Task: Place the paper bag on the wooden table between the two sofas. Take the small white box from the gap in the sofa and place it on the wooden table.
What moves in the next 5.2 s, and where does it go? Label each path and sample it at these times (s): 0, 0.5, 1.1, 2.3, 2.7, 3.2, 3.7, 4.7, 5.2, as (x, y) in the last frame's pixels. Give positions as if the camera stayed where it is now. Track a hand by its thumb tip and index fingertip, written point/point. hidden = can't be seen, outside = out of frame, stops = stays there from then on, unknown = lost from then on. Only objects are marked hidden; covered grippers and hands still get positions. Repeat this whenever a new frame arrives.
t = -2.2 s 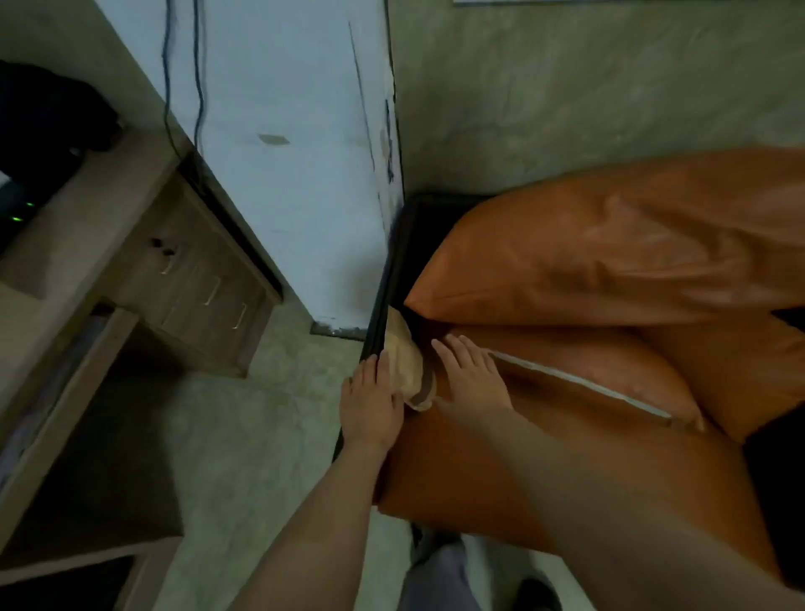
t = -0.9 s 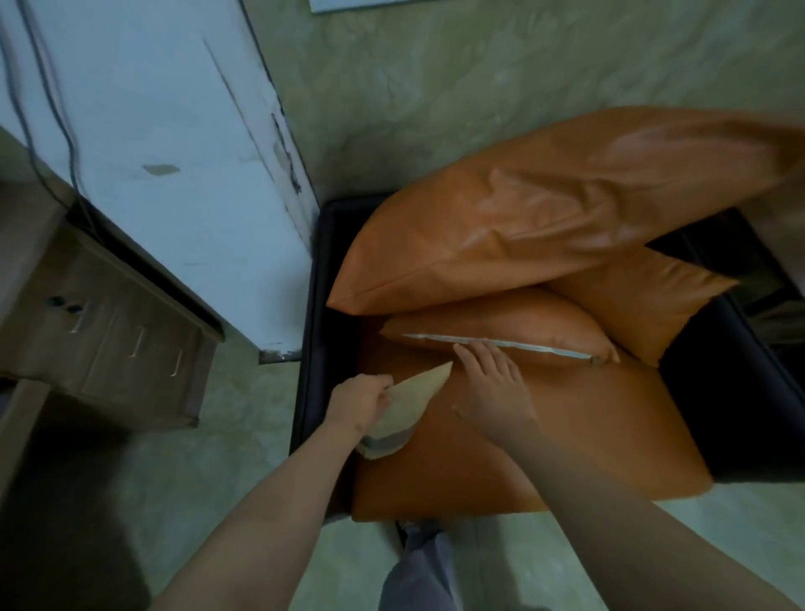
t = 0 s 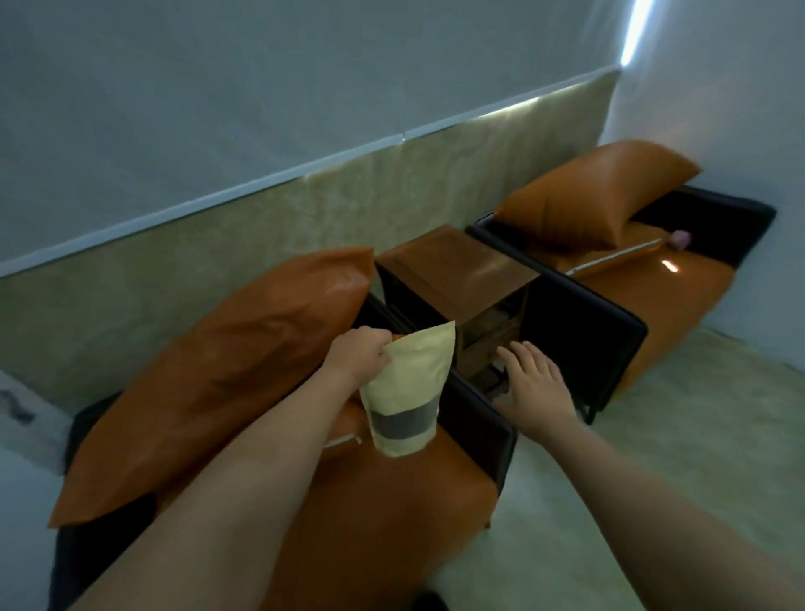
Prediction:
brown kraft paper bag: (406, 388) (437, 268) (468, 244) (442, 210) (414, 219) (391, 216) stops
large wrinkled orange pillow: (226, 372) (226, 372) (226, 372) (226, 372) (226, 372) (226, 372) (226, 372) (226, 372) (244, 362)
left hand: (384, 350)/(378, 357) (428, 241)/(422, 243) (460, 222)/(460, 230) (410, 208)/(398, 198) (401, 222)/(389, 214) (392, 247)/(380, 241) (401, 247)/(388, 239) (387, 273)/(352, 235) (349, 279)/(337, 267)
right hand: (488, 393)/(501, 337) (519, 310)/(528, 269) (521, 261)/(519, 226) (450, 190)/(450, 190) (419, 200)/(418, 198) (398, 200)/(399, 199) (419, 231)/(426, 216) (394, 283)/(387, 255) (370, 272)/(364, 252)

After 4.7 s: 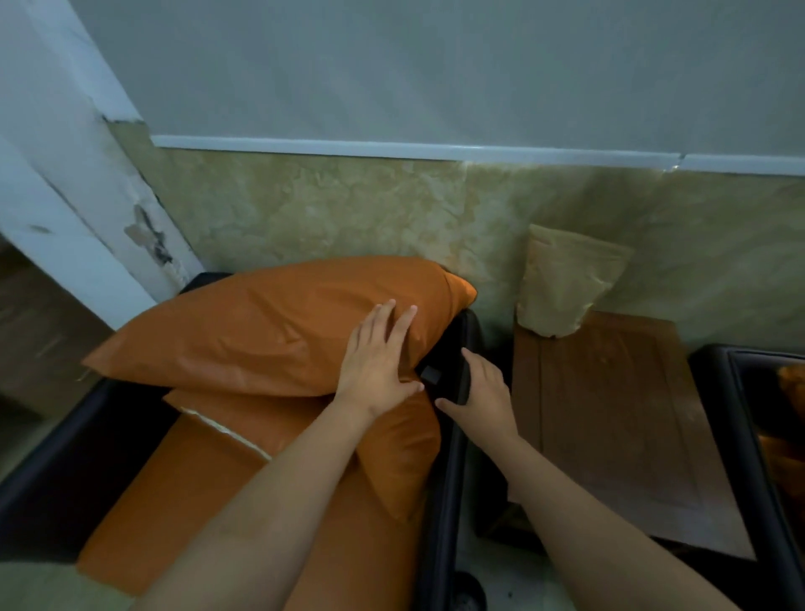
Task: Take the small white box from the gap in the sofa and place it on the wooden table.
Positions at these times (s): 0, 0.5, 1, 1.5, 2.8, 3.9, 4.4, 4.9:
small white box-shaped charger: (430, 374) (430, 374) (430, 374) (430, 374) (430, 374) (427, 370) (423, 354) (429, 320)
large wrinkled orange pillow: (289, 328) (288, 328) (276, 340) (268, 350) (258, 352) (297, 336) (299, 334) (288, 335)
left hand: (425, 382)/(409, 301) (405, 336)/(407, 308) (286, 369)/(281, 367) (323, 415)/(307, 377) (388, 338)/(379, 320) (392, 330)/(382, 319) (393, 335)/(381, 321) (394, 339)/(383, 324)
right hand: (436, 395)/(467, 345) (438, 345)/(461, 309) (410, 390)/(443, 349) (383, 443)/(420, 392) (418, 348)/(439, 324) (414, 380)/(437, 366) (414, 361)/(427, 356) (418, 328)/(436, 314)

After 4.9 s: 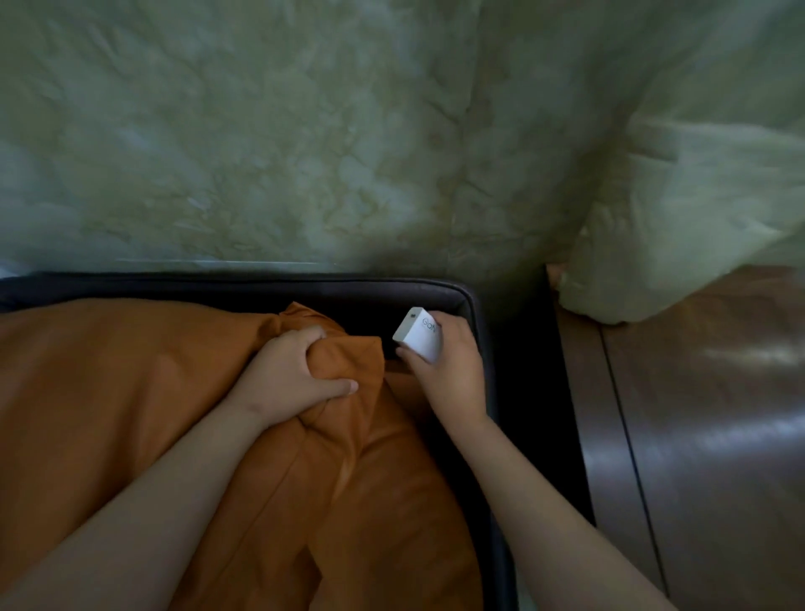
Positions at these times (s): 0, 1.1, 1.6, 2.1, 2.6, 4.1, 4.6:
brown kraft paper bag: (679, 214) (679, 214) (679, 214) (679, 214) (660, 230) (590, 230) (569, 231)
small white box-shaped charger: (419, 334) (681, 340) (670, 297) (682, 279) stops
large wrinkled orange pillow: (138, 422) (360, 404) stops
left hand: (360, 387)/(334, 356) (659, 396)/(619, 340) (684, 390)/(645, 336) (680, 339)/(615, 274) (796, 321)/(636, 260) (618, 256)/(567, 234) (641, 323)/(571, 292)
right hand: (399, 348)/(426, 315) (694, 362)/(716, 326) (685, 315)/(708, 283) (712, 291)/(718, 251) (706, 343)/(709, 304) (647, 254)/(662, 230) (699, 296)/(732, 256)

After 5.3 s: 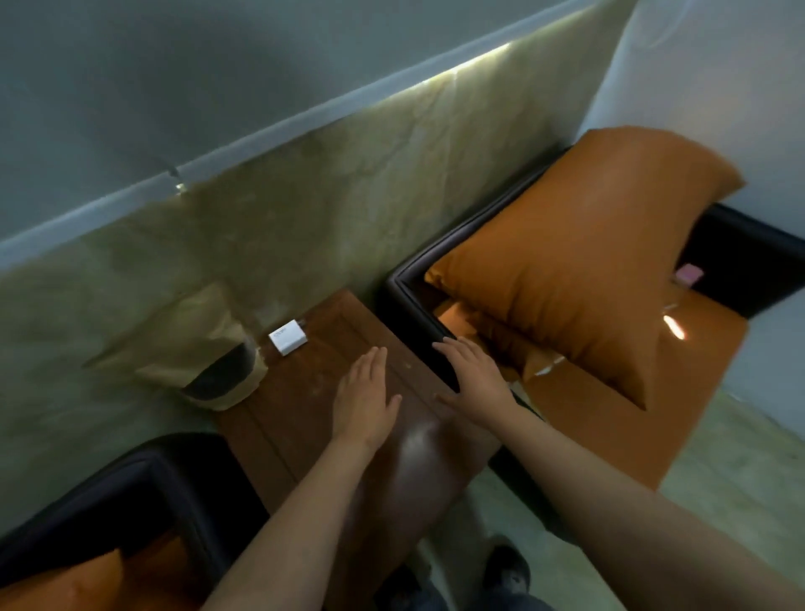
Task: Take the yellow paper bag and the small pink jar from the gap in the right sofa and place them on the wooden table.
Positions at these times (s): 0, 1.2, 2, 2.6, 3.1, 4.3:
yellow printed pouch bag: hidden (535, 424) (535, 424) (554, 425) (743, 467) outside
left hand: (400, 384)/(378, 338) (658, 460)/(635, 404) (575, 442)/(563, 404) (585, 447)/(574, 413) (712, 449)/(709, 407) outside
right hand: (432, 389)/(436, 334) (690, 446)/(702, 389) (566, 449)/(571, 434) (595, 437)/(597, 445) (797, 438)/(793, 439) outside

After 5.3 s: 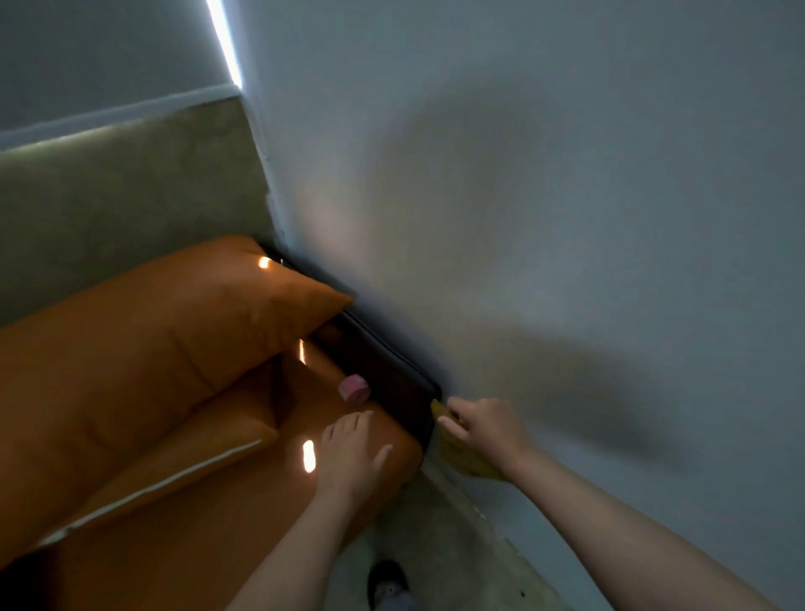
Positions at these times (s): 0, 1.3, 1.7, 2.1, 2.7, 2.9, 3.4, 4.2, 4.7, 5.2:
yellow printed pouch bag: (463, 451) (420, 430) (429, 423) (437, 392) (405, 410) (361, 446) outside outside outside outside
small pink jar: (353, 389) (361, 385) (371, 391) (370, 364) (309, 405) (251, 464) outside hidden outside outside
left hand: (390, 436)/(371, 402) (368, 392)/(349, 371) (381, 403)/(362, 390) (385, 380)/(358, 362) (337, 422)/(292, 414) (282, 478)/(231, 478) outside unknown
right hand: (441, 416)/(461, 422) (401, 402)/(417, 406) (406, 392)/(423, 395) (408, 350)/(428, 351) (357, 373)/(387, 365) (296, 425)/(331, 412) outside unknown

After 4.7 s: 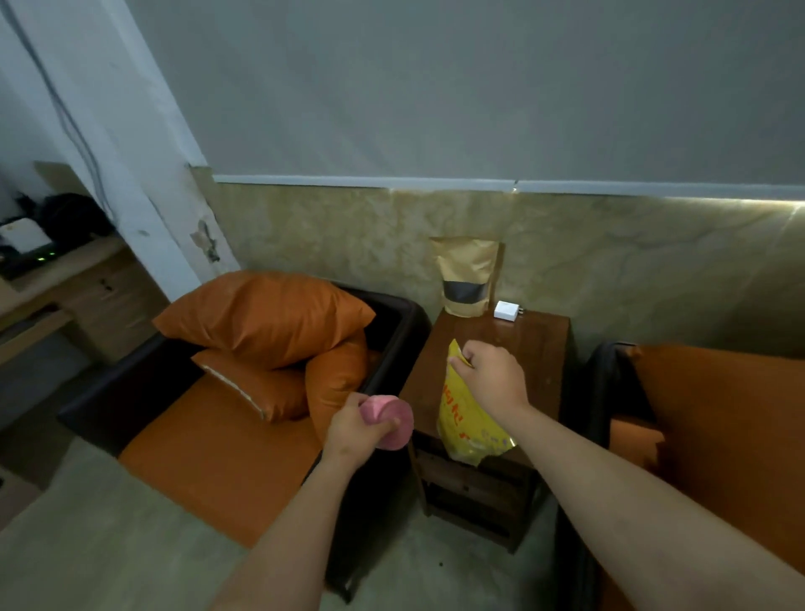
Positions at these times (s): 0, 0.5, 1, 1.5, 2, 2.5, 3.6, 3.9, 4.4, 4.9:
yellow printed pouch bag: (468, 413) (464, 358) (460, 335) (457, 309) stops
small pink jar: (386, 421) (398, 345) (406, 326) (415, 320) (474, 353) (542, 347) (543, 307) stops
left hand: (397, 421)/(373, 401) (405, 342)/(390, 328) (411, 317)/(395, 316) (424, 311)/(412, 311) (478, 347)/(478, 349) (539, 341)/(532, 348) (540, 317)/(536, 311) (543, 293)/(544, 280) (485, 303)/(446, 273) (463, 309)/(466, 289)
right hand: (451, 356)/(476, 370) (449, 292)/(464, 301) (447, 281)/(455, 286) (427, 296)/(446, 263) (459, 363)/(473, 330) (525, 350)/(559, 330) (538, 322)/(563, 303) (533, 304)/(550, 282) (487, 292)/(479, 256) (471, 294)/(469, 277)

